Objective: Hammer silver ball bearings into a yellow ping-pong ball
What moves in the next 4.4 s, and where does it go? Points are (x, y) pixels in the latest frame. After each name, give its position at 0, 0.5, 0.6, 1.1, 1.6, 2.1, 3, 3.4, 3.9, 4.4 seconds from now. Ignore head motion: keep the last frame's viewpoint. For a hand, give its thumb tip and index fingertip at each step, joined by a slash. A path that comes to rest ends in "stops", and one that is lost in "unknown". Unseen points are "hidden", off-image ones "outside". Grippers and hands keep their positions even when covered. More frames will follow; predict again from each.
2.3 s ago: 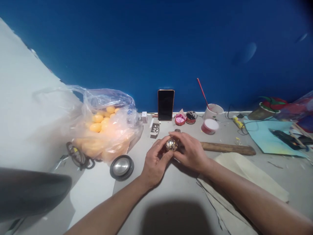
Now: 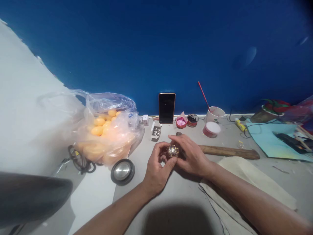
yellow ping-pong ball covered in silver studs: (173, 151) (173, 151) (174, 151) (174, 151) (174, 151) (172, 152) (169, 148) (170, 151) (170, 150) (167, 152)
left hand: (175, 157)/(170, 147) (169, 151)/(174, 144) (168, 150)/(175, 144) (172, 151)/(173, 144) (169, 149)/(171, 142) (177, 155)/(173, 142) (168, 145)/(170, 147) (169, 145)/(173, 153) (166, 144)/(172, 149) (162, 141)/(170, 144)
right hand: (175, 154)/(168, 138) (168, 157)/(167, 144) (167, 160)/(168, 148) (169, 164)/(172, 153) (166, 160)/(171, 152) (170, 158)/(172, 154) (170, 154)/(170, 147) (171, 150)/(167, 148) (169, 156)/(167, 147) (170, 154)/(167, 142)

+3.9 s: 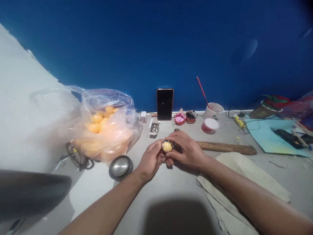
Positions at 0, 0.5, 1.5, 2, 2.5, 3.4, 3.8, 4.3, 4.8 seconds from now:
small silver stud: hidden hidden hidden hidden hidden hidden (155, 126) (168, 138) (169, 136)
left hand: (164, 140)/(170, 146) (159, 137)/(168, 141) (168, 144)/(167, 140) (162, 138)/(167, 143) (157, 135)/(162, 143) (159, 136)/(163, 143) (159, 136)/(162, 143) (162, 139)/(166, 139) (164, 141)/(165, 137)
right hand: (167, 153)/(164, 144) (168, 151)/(165, 139) (170, 147)/(168, 142) (175, 137)/(173, 140) (156, 125)/(158, 127) (154, 126)/(157, 129) (156, 125)/(159, 129) (168, 139)/(171, 142) (172, 136)/(171, 138)

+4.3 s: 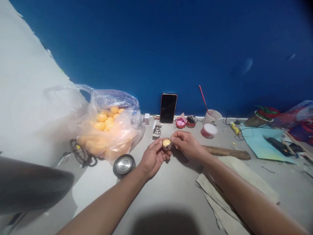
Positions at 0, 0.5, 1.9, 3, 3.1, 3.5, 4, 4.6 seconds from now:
left hand: (165, 140)/(168, 140) (168, 142)/(168, 138) (168, 143)/(166, 138) (171, 144)/(167, 140) stops

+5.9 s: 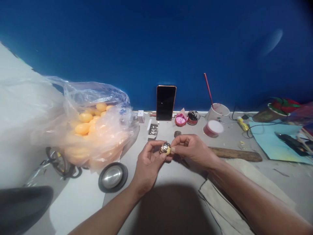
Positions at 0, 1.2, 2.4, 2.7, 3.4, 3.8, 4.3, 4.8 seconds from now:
yellow ping-pong ball covered in silver studs: (165, 149) (167, 150) (160, 149) (158, 148) (158, 151) (161, 153) (161, 154) (165, 154)
claw hammer with wooden handle: (218, 152) (218, 152) (218, 152) (231, 156) (236, 178) (250, 183) (254, 187) (263, 187)
left hand: (170, 152)/(164, 145) (171, 154)/(165, 147) (167, 150)/(163, 143) (165, 149)/(160, 141) (168, 157)/(164, 148) (171, 160)/(166, 150) (172, 161)/(168, 151) (174, 161)/(170, 150)
right hand: (169, 151)/(172, 151) (172, 152)/(173, 151) (185, 147)/(182, 143) (187, 150)/(186, 147) (178, 152)/(175, 146) (181, 150)/(177, 144) (181, 152)/(178, 146) (181, 150)/(181, 144)

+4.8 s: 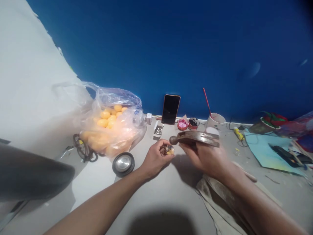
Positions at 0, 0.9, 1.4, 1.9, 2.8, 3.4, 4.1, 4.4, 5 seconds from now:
yellow ping-pong ball covered in silver studs: (168, 150) (167, 148) (169, 148) (170, 149) (170, 148) (168, 148) (164, 153) (164, 145) (163, 148)
claw hammer with wooden handle: (235, 164) (225, 155) (236, 150) stops
left hand: (174, 156)/(172, 147) (171, 154)/(170, 145) (173, 153)/(166, 138) (171, 148)/(169, 143) (170, 146)/(168, 143) (175, 153)/(170, 144) (166, 140)/(169, 152) (156, 133)/(169, 139) (184, 182)/(192, 177)
right hand: (181, 144)/(181, 141) (184, 143)/(184, 142) (174, 151)/(168, 140) (170, 154)/(166, 146) (169, 153)/(167, 145) (182, 152)/(180, 143) (192, 150)/(190, 148) (185, 140)/(188, 142) (182, 140)/(186, 143)

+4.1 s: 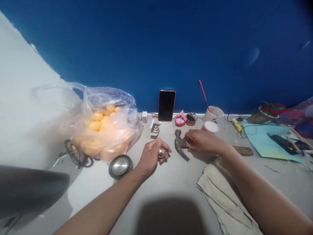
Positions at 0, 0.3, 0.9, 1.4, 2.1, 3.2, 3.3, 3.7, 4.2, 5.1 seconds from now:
yellow ping-pong ball covered in silver studs: (162, 153) (162, 145) (161, 147) (161, 149) (170, 133) (167, 133) (168, 133) (171, 140) (167, 149) (163, 144)
left hand: (163, 139)/(168, 152) (152, 134)/(166, 138) (185, 180)/(192, 175) (165, 152)/(167, 138) (162, 152)/(168, 142) (162, 152)/(165, 143) (163, 150)/(161, 137) (168, 150)/(164, 134) (169, 152)/(171, 142) (163, 146)/(165, 139)
right hand: (191, 147)/(189, 144) (183, 137)/(186, 139) (180, 137)/(184, 140) (180, 137)/(183, 140) (179, 137)/(183, 140) (167, 137)/(166, 132) (168, 137)/(166, 129) (173, 131)/(170, 143) (167, 139)/(165, 153) (167, 137)/(164, 146)

